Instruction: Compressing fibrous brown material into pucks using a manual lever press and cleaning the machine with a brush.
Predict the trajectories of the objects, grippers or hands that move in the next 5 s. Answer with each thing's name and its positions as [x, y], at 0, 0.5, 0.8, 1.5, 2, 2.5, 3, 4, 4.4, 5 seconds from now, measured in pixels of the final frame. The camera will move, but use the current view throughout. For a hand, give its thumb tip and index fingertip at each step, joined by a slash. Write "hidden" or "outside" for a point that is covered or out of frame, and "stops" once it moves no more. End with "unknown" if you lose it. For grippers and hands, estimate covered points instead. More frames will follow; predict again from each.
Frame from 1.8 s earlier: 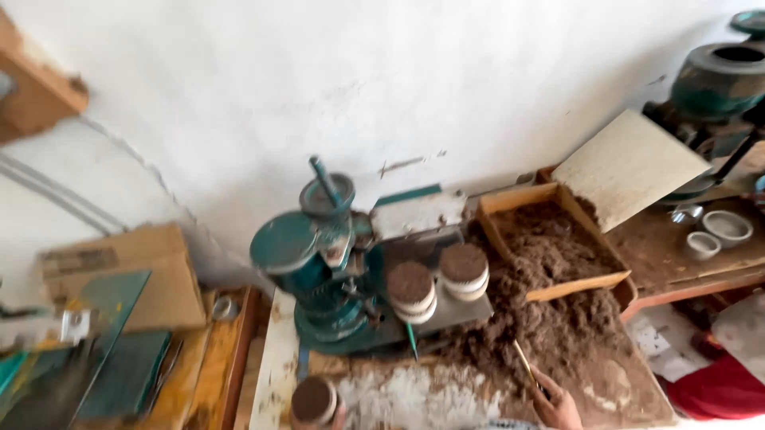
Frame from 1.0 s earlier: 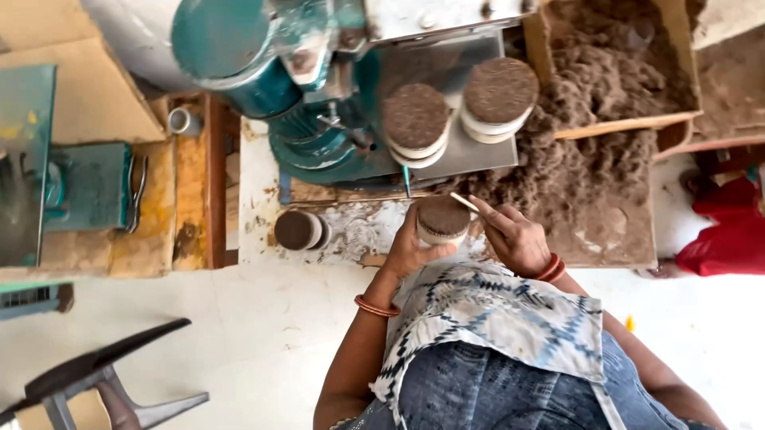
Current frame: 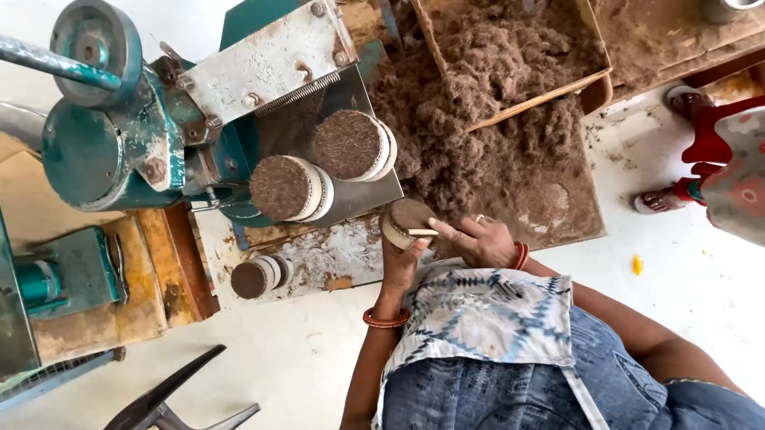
thin pale wooden stick: [423, 232] [419, 230] [430, 195] [428, 240] [428, 235] [423, 238] [459, 178] [435, 199] [426, 205] [432, 182]
brown fiber puck with white band: [409, 222] [407, 225] [413, 236] [408, 231] [401, 233] [402, 229] [309, 252] [253, 177] stops
brown fiber puck with white band: [251, 279] [251, 279] [251, 279] [251, 279] [251, 279] [251, 279] [251, 279] [305, 235] [397, 211] [434, 231]
left hand: [423, 241]/[402, 204] [414, 244]/[408, 214] [408, 253]/[396, 211] [411, 249]/[412, 217] [409, 250]/[399, 215] [407, 245]/[407, 215] [365, 270]/[280, 224] [340, 239]/[290, 223] [398, 220]/[388, 187] [437, 256]/[423, 202]
right hand: [456, 234]/[443, 211] [442, 241]/[429, 216] [453, 219]/[444, 189] [456, 235]/[442, 214] [451, 236]/[436, 213] [451, 241]/[435, 221] [472, 204]/[465, 180] [452, 219]/[442, 196] [449, 228]/[436, 198] [454, 206]/[445, 177]

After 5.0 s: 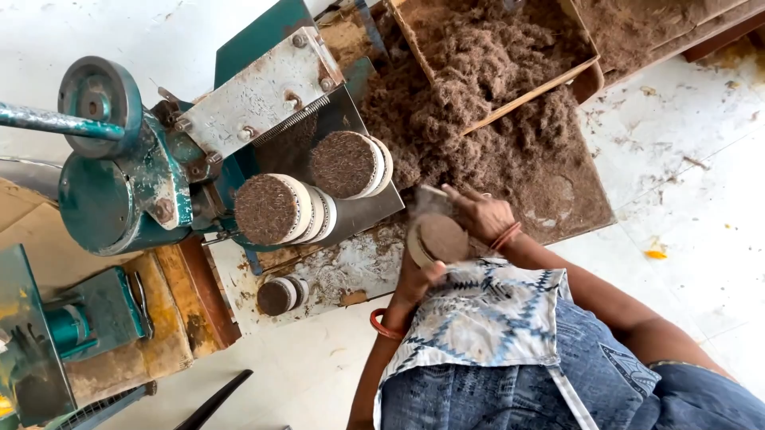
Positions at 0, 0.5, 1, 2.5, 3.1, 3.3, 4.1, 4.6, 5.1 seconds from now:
thin pale wooden stick: [434, 191] [438, 191] [432, 194] [423, 220] [428, 190] [431, 241] [465, 190] [475, 184] [434, 206]
brown fiber puck with white band: [439, 240] [444, 244] [439, 249] [418, 243] [441, 256] [400, 238] [331, 160] [315, 157] [315, 157]
brown fiber puck with white band: [275, 297] [275, 297] [275, 297] [275, 297] [275, 297] [275, 297] [275, 297] [268, 292] [346, 245]
left hand: [446, 264]/[427, 212] [446, 269]/[440, 220] [436, 271]/[432, 224] [420, 256]/[425, 228] [444, 280]/[433, 224] [408, 253]/[399, 219] [390, 156]/[295, 151] [297, 270]/[248, 299] [371, 254]/[321, 230]
right hand: [459, 212]/[446, 184] [459, 213]/[447, 183] [455, 214]/[442, 189] [442, 219]/[424, 200] [450, 215]/[436, 189] [453, 236]/[435, 218] [482, 213]/[472, 187] [485, 204]/[476, 182] [453, 227]/[439, 202]

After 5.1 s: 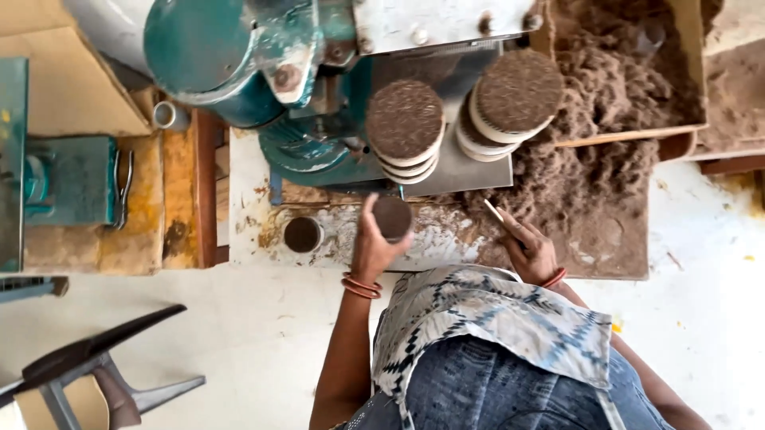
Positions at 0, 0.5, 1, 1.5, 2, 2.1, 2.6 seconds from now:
thin pale wooden stick: [495, 211] [493, 219] [465, 214] [479, 207] [477, 206] [501, 184] [468, 218]
brown fiber puck with white band: [391, 219] [481, 207] [477, 217] [496, 232] [491, 235] [514, 248] [478, 228]
left hand: [412, 236]/[371, 194] [477, 223]/[458, 187] [473, 234]/[460, 203] [488, 248]/[480, 210] [482, 250]/[481, 217] [496, 271]/[494, 217] [471, 242]/[470, 217]
right hand: [505, 238]/[503, 210] [511, 245]/[510, 215] [487, 228]/[482, 200] [500, 221]/[497, 197] [494, 222]/[491, 192] [505, 216]/[506, 189] [487, 233]/[482, 205]

